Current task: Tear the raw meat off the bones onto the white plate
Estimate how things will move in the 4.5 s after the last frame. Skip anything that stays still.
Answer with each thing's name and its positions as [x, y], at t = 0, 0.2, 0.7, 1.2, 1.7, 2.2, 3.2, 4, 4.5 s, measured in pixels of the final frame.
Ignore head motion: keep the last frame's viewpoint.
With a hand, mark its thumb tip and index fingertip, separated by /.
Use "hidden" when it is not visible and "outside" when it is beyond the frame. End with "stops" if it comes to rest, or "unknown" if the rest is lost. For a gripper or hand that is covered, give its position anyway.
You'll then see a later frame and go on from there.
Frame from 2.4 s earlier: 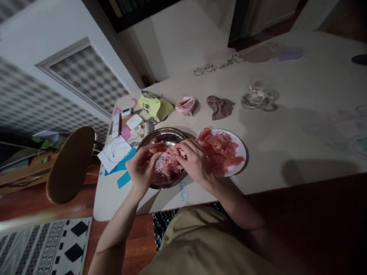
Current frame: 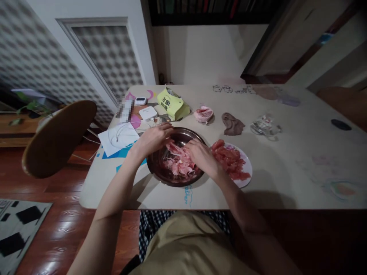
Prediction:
large pink meat piece with white membrane: [174, 149] [174, 149] [174, 149] [172, 148] [173, 145] [178, 137] [183, 139] [188, 139] [194, 138]
left hand: [171, 139]/[177, 134] [170, 138]/[178, 131] [170, 148]/[177, 143] [167, 141]/[176, 136] [178, 145]/[184, 136] [184, 139]/[180, 133] [179, 134]/[181, 123] [184, 151]/[196, 133] [187, 152]/[196, 133]
right hand: [187, 148]/[183, 150] [180, 149]/[179, 148] [183, 148]/[181, 149] [178, 150]/[178, 149] [187, 142]/[176, 139] [185, 140]/[183, 134] [196, 140]/[191, 135] [188, 146]/[186, 139] [191, 146]/[193, 135]

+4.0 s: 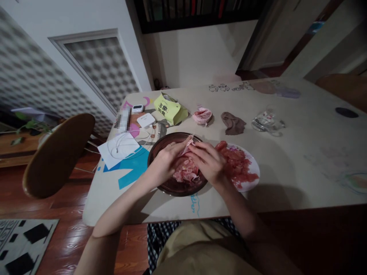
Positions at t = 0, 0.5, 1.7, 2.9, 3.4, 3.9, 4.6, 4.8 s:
large pink meat piece with white membrane: [188, 147] [194, 146] [192, 151] [194, 152] [192, 151] [196, 152] [203, 155] [202, 152]
left hand: [186, 158]/[196, 139] [189, 160]/[196, 140] [186, 157]/[194, 139] [188, 160]/[194, 144] [189, 158]/[191, 138] [190, 161]/[197, 144] [192, 169]/[203, 151] [190, 166]/[201, 149]
right hand: [189, 153]/[186, 147] [192, 153]/[193, 143] [194, 151]/[190, 144] [195, 154]/[190, 146] [195, 148]/[189, 142] [198, 153]/[194, 146] [202, 152]/[200, 146] [204, 148]/[200, 145]

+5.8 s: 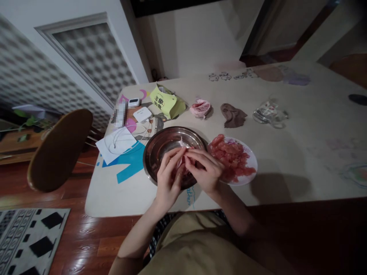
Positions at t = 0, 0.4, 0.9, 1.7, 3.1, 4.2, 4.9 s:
large pink meat piece with white membrane: [183, 157] [211, 153] [241, 155] [241, 158] [242, 161] [230, 167] [223, 164]
left hand: [184, 165]/[187, 148] [212, 161]/[214, 142] [239, 161]/[246, 143] [241, 162]/[247, 145] [236, 168]/[250, 150] [228, 160]/[233, 159] [222, 158]/[227, 150]
right hand: [189, 155]/[183, 154] [217, 146]/[215, 144] [250, 154]/[248, 149] [250, 156]/[246, 149] [247, 159]/[247, 154] [249, 161]/[252, 159] [243, 160]/[240, 152]

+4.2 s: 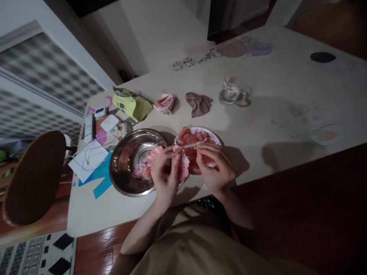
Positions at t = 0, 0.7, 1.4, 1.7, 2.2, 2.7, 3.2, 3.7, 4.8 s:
large pink meat piece with white membrane: [179, 162] [175, 160] [137, 167] [126, 169] [107, 164] [123, 146] [124, 154] [127, 158] [128, 151]
left hand: [178, 156]/[182, 154] [173, 154]/[177, 145] [136, 166]/[135, 155] [121, 171]/[119, 160] [113, 162]/[110, 150] [127, 148]/[110, 124] [133, 155]/[117, 132] [133, 157]/[121, 135] [131, 155]/[124, 144]
right hand: [199, 152]/[195, 150] [194, 151]/[184, 145] [146, 158]/[140, 160] [140, 154]/[137, 158] [148, 152]/[147, 156] [138, 145]/[133, 145] [130, 155]/[120, 150] [136, 156]/[121, 159] [130, 154]/[123, 154]

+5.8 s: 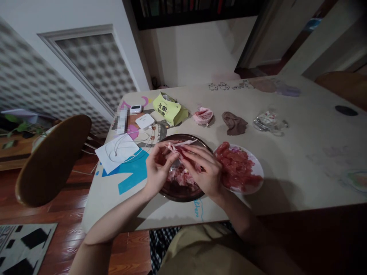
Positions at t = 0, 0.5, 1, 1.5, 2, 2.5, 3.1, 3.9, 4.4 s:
large pink meat piece with white membrane: [179, 150] [177, 150] [181, 148] [187, 157] [191, 161] [182, 152] [183, 156] stops
left hand: [180, 154]/[173, 147] [170, 148]/[160, 134] [179, 153]/[171, 131] [187, 164]/[185, 142] [183, 168]/[191, 155] [181, 159]/[178, 142] [184, 163]/[184, 149] [183, 168]/[181, 150] [183, 163]/[182, 146]
right hand: [186, 158]/[181, 152] [179, 167]/[182, 152] [190, 156]/[189, 151] [192, 153]/[188, 149] [198, 158]/[192, 154] [193, 152]/[190, 150] [187, 160]/[184, 160] [188, 161]/[181, 153] [186, 162]/[180, 153]

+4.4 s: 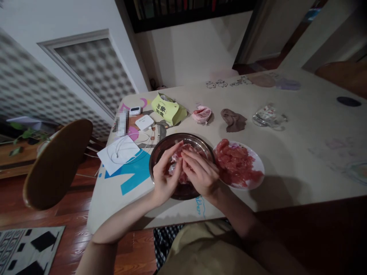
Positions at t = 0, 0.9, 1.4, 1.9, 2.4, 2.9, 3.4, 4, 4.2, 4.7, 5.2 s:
large pink meat piece with white membrane: [181, 154] [180, 156] [181, 156] [182, 154] [181, 154] [182, 153] [184, 152] [185, 151] [188, 152] [187, 149] [193, 152]
left hand: [181, 162]/[180, 145] [183, 161]/[182, 144] [181, 161]/[182, 141] [183, 160]/[180, 137] [182, 157]/[186, 149] [185, 156]/[188, 143] [188, 162]/[186, 148] [186, 155]/[185, 148] [186, 156]/[187, 150] [167, 142]/[168, 142] unknown
right hand: [184, 160]/[177, 152] [187, 157]/[179, 153] [186, 156]/[181, 152] [186, 154]/[181, 142] [183, 153]/[176, 142] [189, 150]/[179, 142] [185, 151]/[175, 143] [184, 152]/[180, 145] [185, 153]/[181, 150] [187, 149]/[183, 146] [193, 151]/[191, 148]

